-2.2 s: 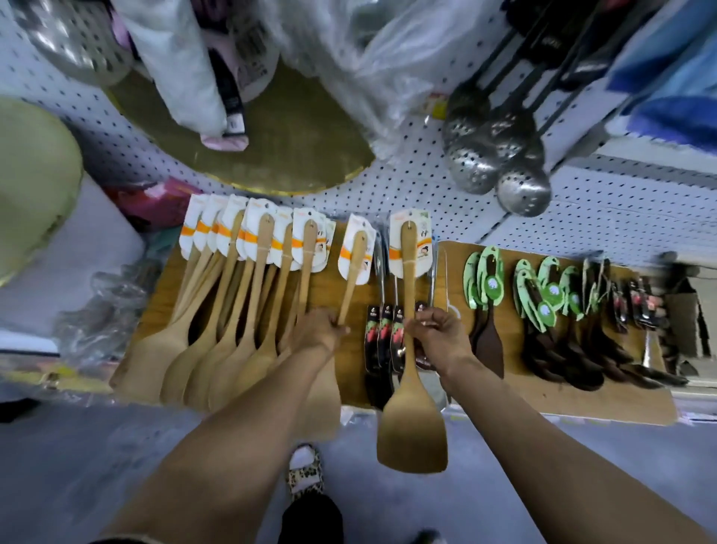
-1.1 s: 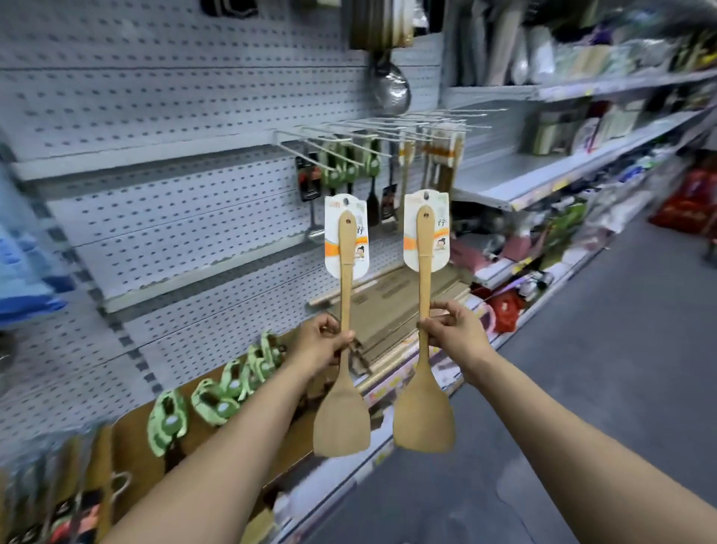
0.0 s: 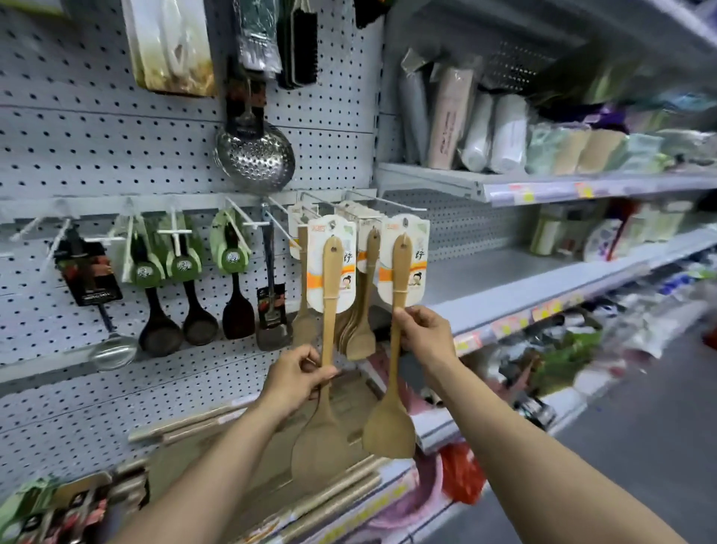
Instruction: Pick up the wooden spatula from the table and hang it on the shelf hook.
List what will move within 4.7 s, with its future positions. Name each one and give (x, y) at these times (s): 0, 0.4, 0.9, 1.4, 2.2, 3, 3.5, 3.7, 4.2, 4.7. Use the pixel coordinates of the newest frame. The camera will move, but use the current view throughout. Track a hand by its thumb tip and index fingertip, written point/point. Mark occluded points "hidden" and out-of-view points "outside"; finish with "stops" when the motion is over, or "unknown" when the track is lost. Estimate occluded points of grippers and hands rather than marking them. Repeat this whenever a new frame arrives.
wooden spatula with card label: (397, 337) (418, 333) (416, 320) (405, 309) (390, 290) hidden hidden hidden hidden hidden
wooden spatula with card label: (327, 350) (394, 344) (404, 330) (393, 310) (394, 301) (428, 304) (422, 292) (419, 287) (410, 288) (395, 281)
left hand: (338, 369)/(321, 371) (382, 368)/(373, 370) (388, 358)/(381, 359) (380, 342)/(375, 343) (383, 336)/(378, 336) (411, 339)/(405, 338) (412, 332)/(406, 331) (410, 329)/(403, 326) (403, 328)/(398, 325) (390, 318)/(385, 317)
right hand: (397, 312)/(397, 318) (414, 296)/(410, 296) (409, 288)/(404, 287) (403, 286)/(393, 285) (399, 262)/(398, 268) (409, 262)/(411, 261) (407, 259)/(406, 258) (405, 259)/(408, 257) (396, 256)/(397, 254) (386, 255)/(384, 251)

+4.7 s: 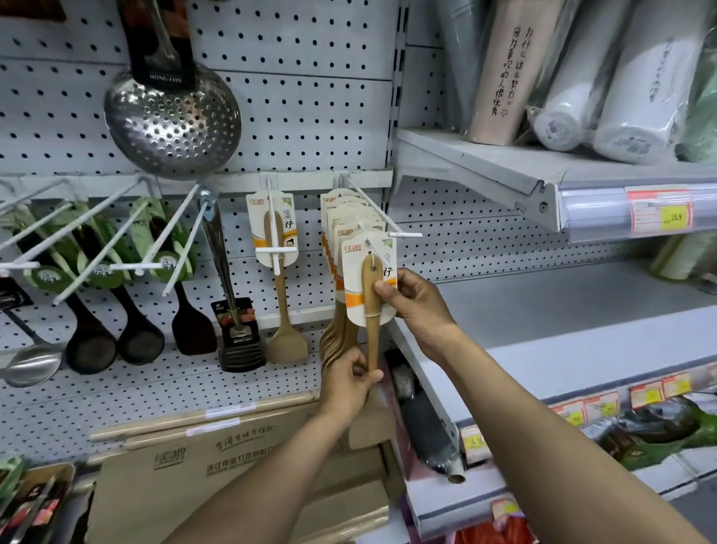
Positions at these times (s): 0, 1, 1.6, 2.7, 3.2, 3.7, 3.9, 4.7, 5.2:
wooden spatula with card label: (373, 340) (329, 429) hidden hidden hidden hidden hidden hidden hidden
left hand: (380, 374)/(370, 375) outside unknown
right hand: (375, 286)/(374, 279) outside unknown

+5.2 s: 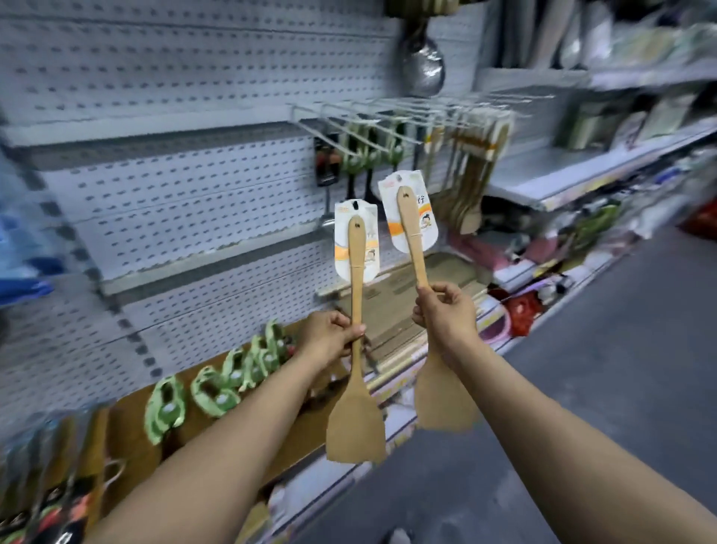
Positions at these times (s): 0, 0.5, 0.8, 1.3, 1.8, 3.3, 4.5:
wooden spatula with card label: (426, 301) (536, 207) (556, 185) (570, 173) (541, 169) hidden hidden
wooden spatula with card label: (356, 331) (479, 224) (500, 211) (527, 203) (519, 196) (516, 181) (508, 167)
left hand: (364, 328)/(350, 329) (485, 233)/(477, 228) (505, 218)/(500, 217) (532, 208)/(529, 207) (523, 201)/(522, 200) (519, 191)/(514, 192) (508, 186)/(494, 174)
right hand: (420, 288)/(422, 293) (532, 189)/(528, 197) (548, 172)/(546, 175) (547, 162)/(550, 167) (522, 160)/(520, 167) (517, 145)/(513, 144) (519, 169)/(515, 164)

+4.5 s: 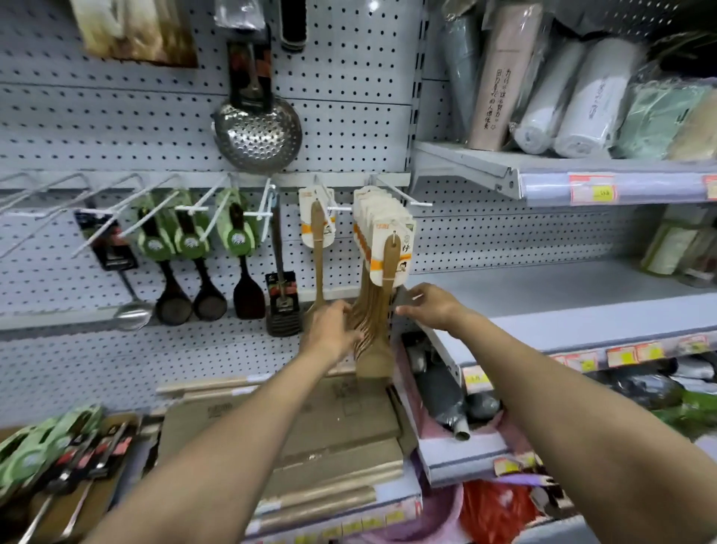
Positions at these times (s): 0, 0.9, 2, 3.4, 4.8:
left hand: (361, 336)/(349, 309) outside unknown
right hand: (394, 310)/(406, 297) outside outside outside outside

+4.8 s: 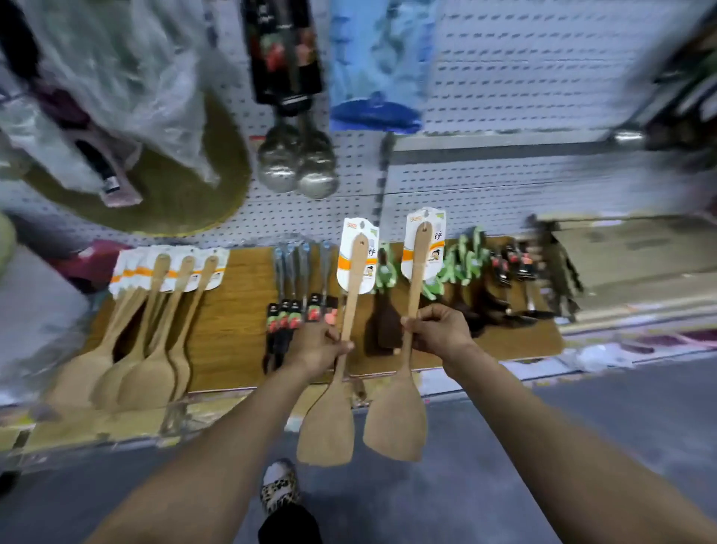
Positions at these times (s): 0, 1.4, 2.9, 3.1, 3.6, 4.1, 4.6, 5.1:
wooden spatula with card label: (409, 333) outside outside hidden hidden hidden hidden hidden
wooden spatula with card label: (344, 342) outside outside outside outside outside outside outside
left hand: (359, 347)/(347, 347) outside outside outside outside outside outside outside
right hand: (410, 325)/(426, 324) outside outside outside outside outside outside outside

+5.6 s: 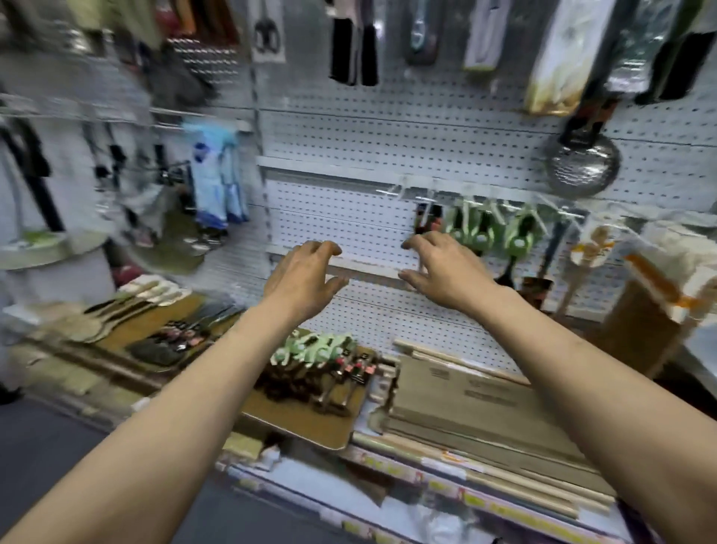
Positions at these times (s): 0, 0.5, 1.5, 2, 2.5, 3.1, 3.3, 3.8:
wooden spatula with card label: hidden hidden (105, 288) (121, 306) (113, 302) (118, 303) (118, 299) (141, 326)
wooden spatula with card label: hidden hidden (112, 299) (112, 299) (114, 301) (115, 305) (114, 302) (136, 331)
left hand: (339, 275)/(330, 249) (110, 244)/(103, 221) (104, 285)/(103, 280) (102, 300)/(106, 299) (115, 301)/(114, 300) (119, 301)/(118, 303) (118, 302)/(117, 304) (145, 339)/(138, 332)
right hand: (391, 268)/(396, 239) (158, 233)/(170, 210) (126, 286)/(136, 290) (118, 304)/(121, 312) (120, 304)/(121, 305) (126, 302)/(131, 306) (127, 300)/(129, 302) (162, 336)/(162, 336)

